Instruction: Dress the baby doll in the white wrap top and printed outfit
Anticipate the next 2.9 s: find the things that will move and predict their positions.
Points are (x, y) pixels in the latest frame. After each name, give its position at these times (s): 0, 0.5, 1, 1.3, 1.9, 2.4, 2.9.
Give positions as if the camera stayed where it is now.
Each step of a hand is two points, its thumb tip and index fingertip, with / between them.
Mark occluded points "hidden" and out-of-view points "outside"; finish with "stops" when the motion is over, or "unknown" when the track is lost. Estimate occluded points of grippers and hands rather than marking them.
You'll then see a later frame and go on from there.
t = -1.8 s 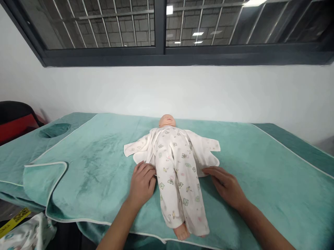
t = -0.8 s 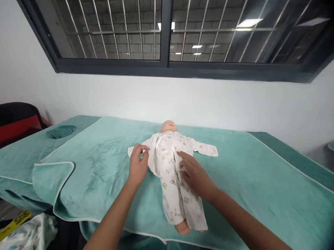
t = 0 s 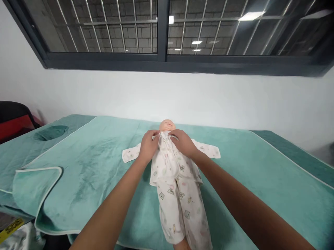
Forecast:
left hand: (157, 134)/(159, 133) (142, 138)/(146, 136) (128, 147)/(127, 144) (126, 155)/(125, 153) (118, 159)/(121, 151) (124, 160)/(130, 159) (125, 160)/(130, 161)
right hand: (172, 137)/(168, 136) (154, 142)/(159, 141) (159, 132)/(161, 135) (155, 146)/(158, 143) (160, 157)/(158, 154) (168, 140)/(167, 140) (169, 131)/(168, 129)

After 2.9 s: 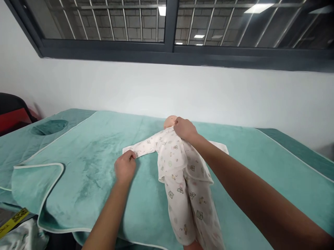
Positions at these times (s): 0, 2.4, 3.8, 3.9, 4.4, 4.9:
white printed baby top: (180, 153) (187, 154) (178, 151) stops
left hand: (131, 157)/(136, 158) (188, 222)/(193, 225) (178, 125)/(178, 128) (177, 126)/(177, 128) (174, 128)/(175, 130) (177, 126)/(175, 128)
right hand: (177, 127)/(175, 125) (223, 191)/(223, 199) (180, 122)/(178, 127) (178, 124)/(177, 129) stops

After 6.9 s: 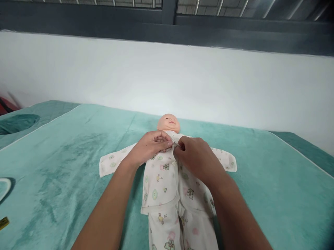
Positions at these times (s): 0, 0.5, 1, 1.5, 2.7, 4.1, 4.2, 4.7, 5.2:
left hand: (175, 143)/(171, 146) (178, 142)/(176, 144) (177, 144)/(175, 145) (175, 144)/(175, 142) (174, 145)/(175, 143) (174, 157)/(171, 160) (175, 162)/(171, 163) (177, 170)/(172, 171) (176, 169)/(174, 168)
right hand: (181, 149)/(189, 155) (178, 141)/(180, 149) (177, 149)/(177, 149) (175, 148)/(177, 149) (177, 144)/(177, 148) (176, 165)/(189, 169) (179, 173)/(187, 175) (185, 176)/(191, 179) (181, 166)/(184, 172)

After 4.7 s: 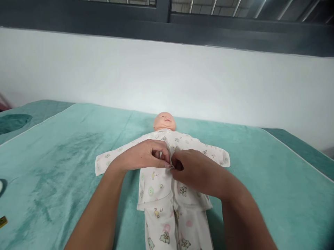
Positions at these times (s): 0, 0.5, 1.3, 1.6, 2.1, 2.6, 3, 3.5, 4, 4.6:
left hand: (171, 165)/(167, 166) (170, 165)/(169, 164) (173, 163)/(169, 167) (177, 162)/(173, 162) (179, 162)/(173, 162) (177, 161)/(172, 161) (174, 164)/(171, 162) (170, 164)/(171, 157) (176, 158)/(173, 158) (161, 187)/(159, 189)
right hand: (180, 171)/(185, 174) (175, 161)/(178, 168) (175, 160)/(180, 167) (176, 159)/(181, 167) (179, 159)/(179, 165) (172, 168)/(178, 162) (171, 168)/(178, 161) (175, 163)/(178, 160) (174, 166)/(178, 160) (181, 175)/(184, 174)

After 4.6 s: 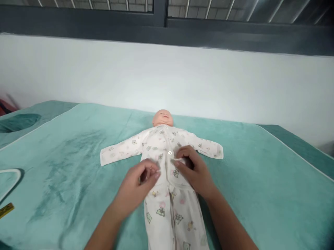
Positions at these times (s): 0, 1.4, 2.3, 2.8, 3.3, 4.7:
white printed baby pants: (173, 214) (173, 214) (173, 214) (173, 214) (173, 214) (167, 208)
left hand: (158, 171)/(157, 174) (111, 172)/(112, 163) (99, 162)/(105, 148) (111, 189)/(112, 172) (144, 215)/(147, 204) outside
right hand: (176, 161)/(179, 160) (218, 154)/(221, 152) (215, 140)/(217, 132) (203, 171)/(202, 157) (205, 208)/(200, 199) unknown

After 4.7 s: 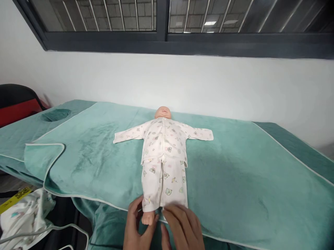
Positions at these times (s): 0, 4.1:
white printed baby pants: (163, 181) (163, 188)
left hand: (152, 212)/(143, 198) (137, 180)/(139, 174)

